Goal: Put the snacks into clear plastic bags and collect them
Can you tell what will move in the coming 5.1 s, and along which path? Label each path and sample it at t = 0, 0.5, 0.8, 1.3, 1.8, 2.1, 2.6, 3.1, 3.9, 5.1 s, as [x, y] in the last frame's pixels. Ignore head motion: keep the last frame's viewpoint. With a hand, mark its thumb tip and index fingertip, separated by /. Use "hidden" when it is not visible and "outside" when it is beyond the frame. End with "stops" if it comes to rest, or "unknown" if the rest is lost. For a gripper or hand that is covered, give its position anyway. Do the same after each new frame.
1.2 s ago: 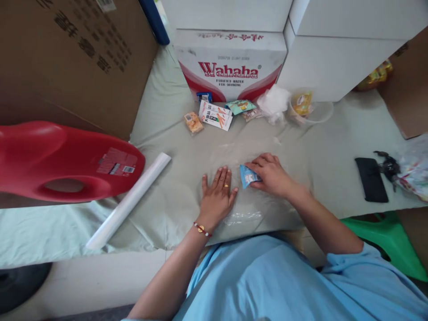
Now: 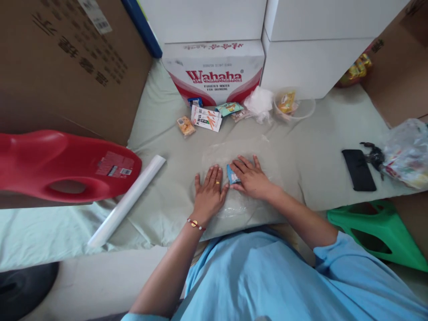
clear plastic bag: [239, 177] [239, 177] [240, 176] [239, 169] [239, 166] [237, 167] [240, 171] [240, 174] [252, 169] [237, 166]
left hand: [227, 185]/[222, 168] [225, 185]/[220, 167] [221, 214]/[221, 193] [207, 181]/[206, 185] [218, 186]/[230, 178] [236, 184]/[246, 175] [236, 186]/[244, 177] [197, 172]/[205, 172] [245, 185]/[251, 171] [223, 207]/[229, 200]
right hand: [232, 185]/[227, 167] [237, 183]/[228, 168] [266, 203]/[259, 185] [269, 171]/[268, 174] [244, 144]/[238, 138] [233, 151]/[230, 149] [243, 175]/[240, 179] [243, 186]/[232, 186] [263, 191]/[257, 193] [225, 182]/[225, 173]

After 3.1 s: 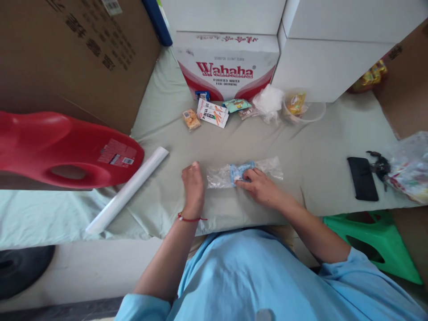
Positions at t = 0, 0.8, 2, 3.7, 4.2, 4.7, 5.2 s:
light blue snack packet: [242, 173] [245, 169] [240, 165] [303, 109] [306, 113] stops
clear plastic bag: [243, 173] [256, 169] [240, 164] [303, 109] [306, 113] stops
left hand: [200, 167]/[207, 168] [248, 184]/[254, 170] [224, 205]/[230, 198] [218, 199]/[224, 197] stops
right hand: [245, 186]/[234, 184] [265, 192]/[259, 193] [227, 180]/[228, 170] [305, 108]/[303, 103] [316, 97]/[316, 99] [289, 100]/[287, 101] [267, 156]/[267, 155]

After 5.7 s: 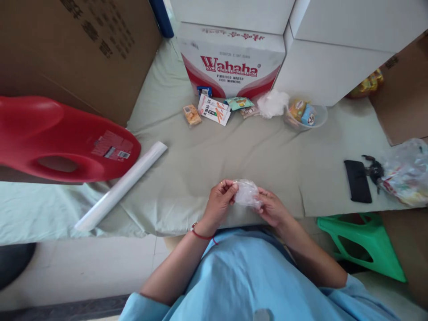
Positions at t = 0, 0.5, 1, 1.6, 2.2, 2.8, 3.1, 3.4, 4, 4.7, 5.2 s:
clear plastic bag: [246, 193] [242, 186] [246, 189] [240, 175] [231, 177] [248, 161] [251, 166] [262, 170] [244, 174] [245, 176] [250, 168]
left hand: [239, 183]/[235, 189] [232, 187]/[226, 188] [248, 194]/[244, 193] [205, 183]/[200, 186] [201, 180]/[196, 182] [201, 179]/[197, 185] [256, 186]/[250, 181] [249, 177]/[243, 179] [217, 164]/[220, 173] [214, 180]/[230, 172] [222, 177]/[225, 169]
right hand: [254, 191]/[252, 193] [253, 186]/[253, 187] [256, 186]/[257, 186] [276, 175]/[279, 174] [262, 180]/[255, 177] [271, 166]/[273, 171] [255, 179]/[256, 183] [264, 176]/[265, 181] [270, 177]/[272, 180] [266, 152]/[268, 152] [277, 150]/[277, 146]

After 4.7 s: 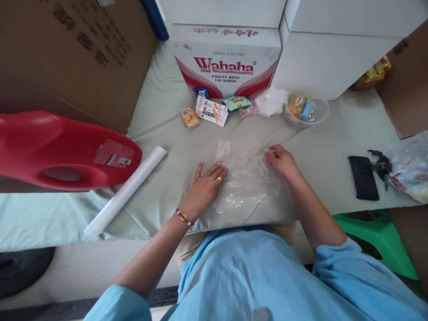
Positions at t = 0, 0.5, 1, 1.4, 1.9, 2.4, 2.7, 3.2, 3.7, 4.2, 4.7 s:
clear plastic bag: [245, 177] [249, 168] [254, 164] [253, 164] [252, 164] [250, 166] [252, 165] [248, 174] [242, 184] [239, 182] [235, 188]
left hand: [214, 183]/[229, 174] [222, 179]/[225, 170] [235, 158]/[226, 152] [226, 158]/[218, 152] [213, 161]/[217, 158] [227, 168]/[222, 172] [224, 169]/[219, 171] [211, 170]/[219, 157] [226, 168]/[223, 156] [222, 173]/[217, 156] [222, 173]/[218, 155]
right hand: [265, 152]/[267, 151] [276, 149]/[277, 145] [238, 172]/[237, 152] [238, 175]/[238, 154] [238, 175]/[230, 164] [245, 176]/[236, 173] [238, 207]/[225, 204] [219, 212]/[211, 205] [224, 208]/[216, 200] [272, 167]/[271, 159] [190, 122]/[196, 124]

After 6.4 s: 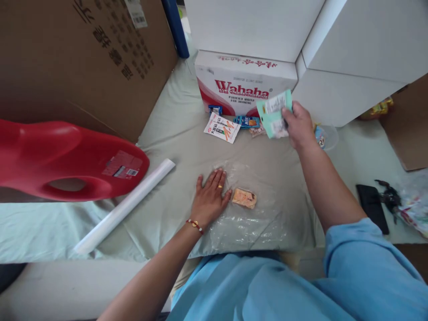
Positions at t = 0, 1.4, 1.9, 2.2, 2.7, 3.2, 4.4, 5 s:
small orange snack packet: [244, 198] hidden hidden hidden hidden hidden [256, 203] hidden
mint green snack packet: [276, 115] [247, 194] [244, 197] [244, 195] [243, 192] [243, 194] [251, 188] [252, 200]
left hand: [229, 191]/[228, 172] [230, 191]/[227, 173] [230, 191]/[227, 173] [231, 191]/[228, 172] [230, 191]/[227, 173] [224, 190]/[224, 172] [247, 202]/[252, 191] [248, 219]/[253, 211]
right hand: [280, 107]/[273, 110] [247, 205]/[242, 184] [246, 212]/[237, 184] [244, 206]/[238, 187] [246, 205]/[237, 186] [242, 211]/[237, 190] [267, 244]/[264, 223] [273, 239]/[269, 225]

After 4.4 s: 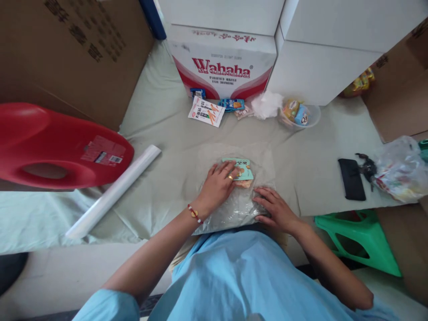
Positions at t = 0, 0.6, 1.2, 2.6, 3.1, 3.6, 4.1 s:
clear plastic bag: [235, 189] [235, 189] [235, 185] [231, 170] [234, 167] [234, 171] [239, 174]
mint green snack packet: [239, 169] [239, 180] [244, 177] [237, 174] [238, 177] [239, 180] [236, 185]
left hand: [234, 181]/[239, 172] [236, 196]/[240, 188] [243, 182]/[252, 169] [204, 176]/[200, 186] [192, 180]/[191, 177] [221, 180]/[222, 176] [208, 185]/[210, 179]
right hand: [256, 218]/[252, 201] [260, 213]/[256, 201] [266, 216]/[262, 202] [247, 179]/[239, 175] [238, 172]/[236, 175] [237, 172]/[235, 174] [232, 173]/[231, 174]

